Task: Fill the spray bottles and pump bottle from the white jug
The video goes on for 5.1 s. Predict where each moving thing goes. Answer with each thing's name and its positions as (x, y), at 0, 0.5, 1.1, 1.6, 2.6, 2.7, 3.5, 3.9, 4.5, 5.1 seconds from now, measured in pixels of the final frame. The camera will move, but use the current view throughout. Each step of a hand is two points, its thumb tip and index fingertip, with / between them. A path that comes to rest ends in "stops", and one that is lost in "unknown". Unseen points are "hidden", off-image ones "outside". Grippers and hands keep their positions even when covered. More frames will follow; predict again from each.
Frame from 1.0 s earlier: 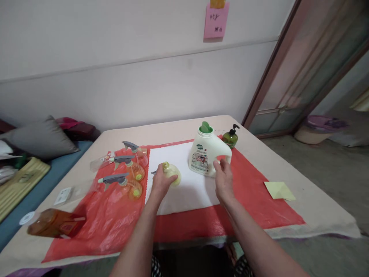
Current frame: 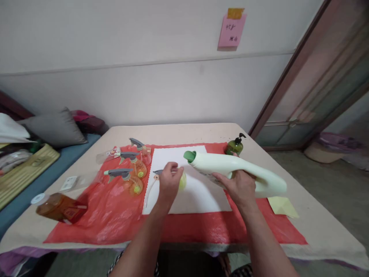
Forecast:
white jug with green spout: (234, 171) (235, 182) (238, 184) (240, 185) (239, 183) stops
left hand: (182, 167)/(179, 165) (195, 165)/(196, 166) (190, 167)/(196, 170) stops
right hand: (214, 172)/(227, 160) (213, 182)/(222, 165) (211, 183)/(216, 166) (212, 183)/(215, 165) (210, 180)/(215, 165) (210, 180)/(216, 166) (208, 180)/(216, 171) stops

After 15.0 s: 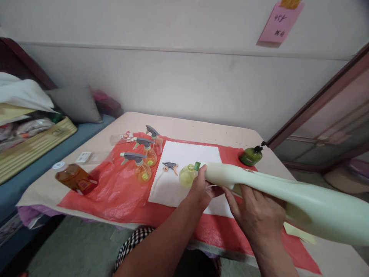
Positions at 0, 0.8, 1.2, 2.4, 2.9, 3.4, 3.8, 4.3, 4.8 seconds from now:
white jug with green spout: (277, 196) (276, 196) (277, 196) (276, 196) (276, 196) (276, 195) (274, 195) (236, 164) (225, 154)
left hand: (205, 166)/(215, 170) (206, 165)/(215, 170) (205, 165)/(215, 170) (205, 165)/(215, 170) (205, 166)/(215, 170) (205, 165)/(215, 170) (206, 163)/(212, 168) (181, 145)/(182, 147) unknown
right hand: (226, 184)/(240, 181) (226, 184)/(241, 180) (226, 184)/(241, 174) (226, 184)/(240, 174) (226, 183)/(240, 173) (225, 184)/(240, 177) (228, 184)/(243, 179) (238, 172)/(248, 157) (219, 164)/(234, 154)

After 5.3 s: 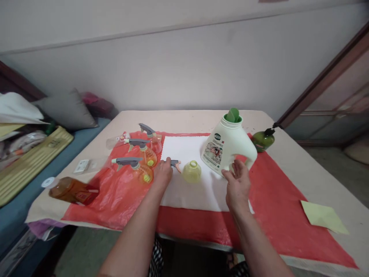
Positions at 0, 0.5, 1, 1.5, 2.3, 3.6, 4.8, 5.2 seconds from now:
translucent yellow spray bottle body: (191, 172) (191, 172) (191, 172) (191, 172) (192, 173) (197, 171) (193, 189) (191, 183)
grey and peach trigger spray head: (174, 163) (167, 138) (192, 128) (192, 129) (201, 148) (184, 144) (188, 150) (173, 153)
left hand: (169, 168)/(170, 163) (163, 145)/(156, 140) (178, 140)/(171, 135) (181, 141)/(171, 137) (199, 158)/(194, 153) (183, 153)/(176, 145) (182, 154)/(185, 154) (181, 153)/(177, 152)
right hand: (223, 168)/(235, 158) (217, 174)/(226, 162) (213, 176)/(224, 160) (209, 177)/(220, 160) (190, 183)/(197, 162) (191, 182)/(205, 161) (206, 180)/(184, 183) (188, 190)/(194, 174)

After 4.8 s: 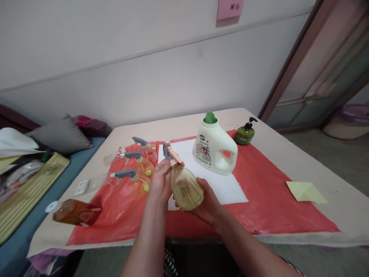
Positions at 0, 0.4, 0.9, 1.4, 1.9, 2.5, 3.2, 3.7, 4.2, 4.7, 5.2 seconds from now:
translucent yellow spray bottle body: (186, 188) (184, 183) (185, 182) (187, 186) (187, 196) (214, 200) (225, 155) (230, 135) stops
grey and peach trigger spray head: (170, 153) (159, 158) (162, 154) (161, 158) (160, 161) (191, 163) (217, 138) (230, 125) stops
yellow spray bottle with grey and pale green trigger: (135, 180) (135, 180) (135, 180) (135, 180) (135, 180) (135, 180) (135, 180) (135, 180) (135, 180) (148, 177) (185, 179)
left hand: (170, 158)/(175, 157) (170, 157)/(167, 157) (170, 155)/(175, 159) (176, 160)/(180, 164) (176, 163)/(179, 169) (204, 176)/(202, 164) (203, 168)/(203, 166) (204, 175)/(204, 172) (151, 161)/(150, 157) (137, 173)/(138, 174) (158, 166)/(159, 167)
right hand: (195, 177)/(179, 184) (181, 189)/(187, 175) (183, 187)/(186, 175) (183, 192)/(187, 178) (193, 196)/(177, 186) (206, 207)/(202, 175) unknown

